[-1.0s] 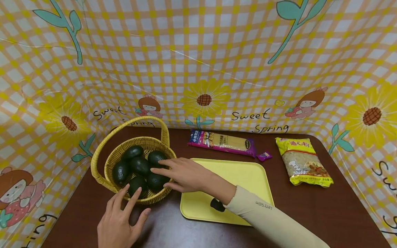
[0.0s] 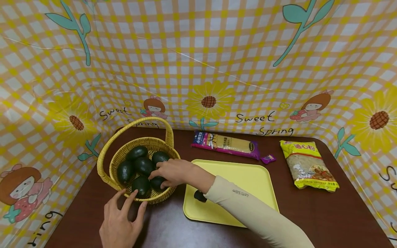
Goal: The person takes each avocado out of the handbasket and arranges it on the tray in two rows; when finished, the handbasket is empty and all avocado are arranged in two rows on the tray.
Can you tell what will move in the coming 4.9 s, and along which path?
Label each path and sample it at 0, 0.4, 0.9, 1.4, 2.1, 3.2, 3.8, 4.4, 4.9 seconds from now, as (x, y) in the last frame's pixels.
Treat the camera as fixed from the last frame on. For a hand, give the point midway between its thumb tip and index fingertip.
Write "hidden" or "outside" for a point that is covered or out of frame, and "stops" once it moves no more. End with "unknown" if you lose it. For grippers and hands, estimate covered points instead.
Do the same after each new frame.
dark green avocado: (158, 183) (159, 182) (159, 181) (159, 180) (161, 172) (169, 161) (183, 156) (193, 157) (197, 159)
right hand: (166, 183) (166, 183) (167, 183) (168, 179) (168, 174) (176, 162) (188, 158) (198, 158) (202, 160)

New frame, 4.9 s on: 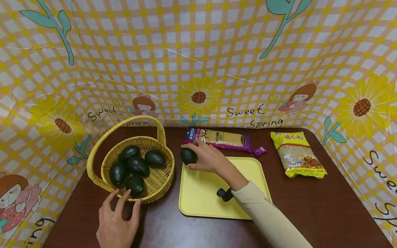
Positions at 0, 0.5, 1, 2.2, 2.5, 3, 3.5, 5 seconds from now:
dark green avocado: (189, 156) (189, 160) (188, 162) (185, 164) (183, 164) (177, 161) stops
right hand: (195, 156) (197, 160) (197, 162) (197, 161) (194, 159) (184, 155) (173, 156) (163, 159)

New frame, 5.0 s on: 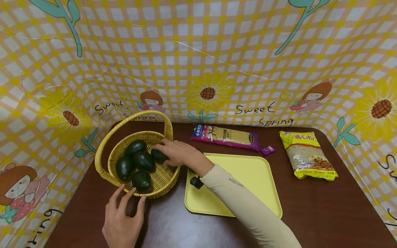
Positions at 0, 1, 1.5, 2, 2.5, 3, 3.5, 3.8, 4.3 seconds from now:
dark green avocado: (159, 155) (159, 159) (160, 161) (160, 160) (161, 158) (165, 154) (168, 153) (169, 153) (173, 151)
right hand: (169, 155) (169, 158) (169, 161) (169, 160) (170, 158) (173, 154) (176, 153) (177, 153) (181, 152)

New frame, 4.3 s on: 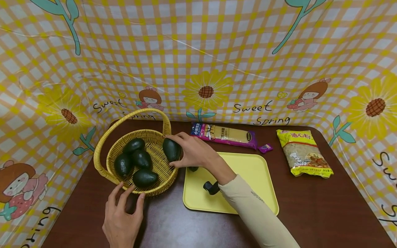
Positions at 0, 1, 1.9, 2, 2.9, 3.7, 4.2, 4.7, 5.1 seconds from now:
dark green avocado: (172, 149) (191, 149) (205, 153) (207, 154) (211, 157) stops
right hand: (180, 150) (198, 149) (213, 152) (214, 153) (219, 157) (218, 159) (218, 159) (216, 157) (211, 154)

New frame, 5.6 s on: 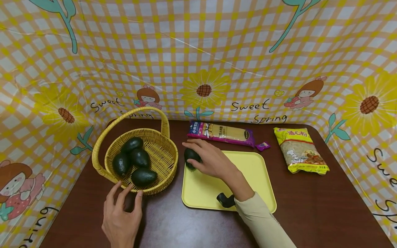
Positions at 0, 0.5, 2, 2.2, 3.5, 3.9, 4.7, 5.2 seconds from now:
dark green avocado: (144, 177) (144, 177) (144, 177) (144, 179) (143, 178) (143, 176) (148, 166) (156, 158)
right hand: (196, 152) (180, 157) (157, 177) (157, 177) (153, 180) (152, 178) (157, 169) (164, 159)

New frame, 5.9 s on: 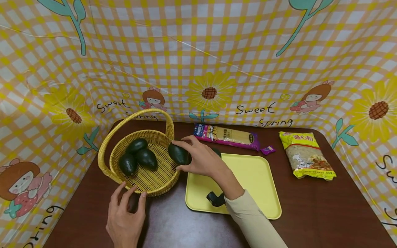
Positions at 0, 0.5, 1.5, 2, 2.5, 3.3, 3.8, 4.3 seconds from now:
dark green avocado: (179, 154) (189, 153) (208, 152) (216, 150) (222, 151) (229, 155) (230, 159) (230, 160)
right hand: (185, 155) (195, 153) (213, 151) (223, 151) (230, 151) (236, 155) (237, 159) (237, 160)

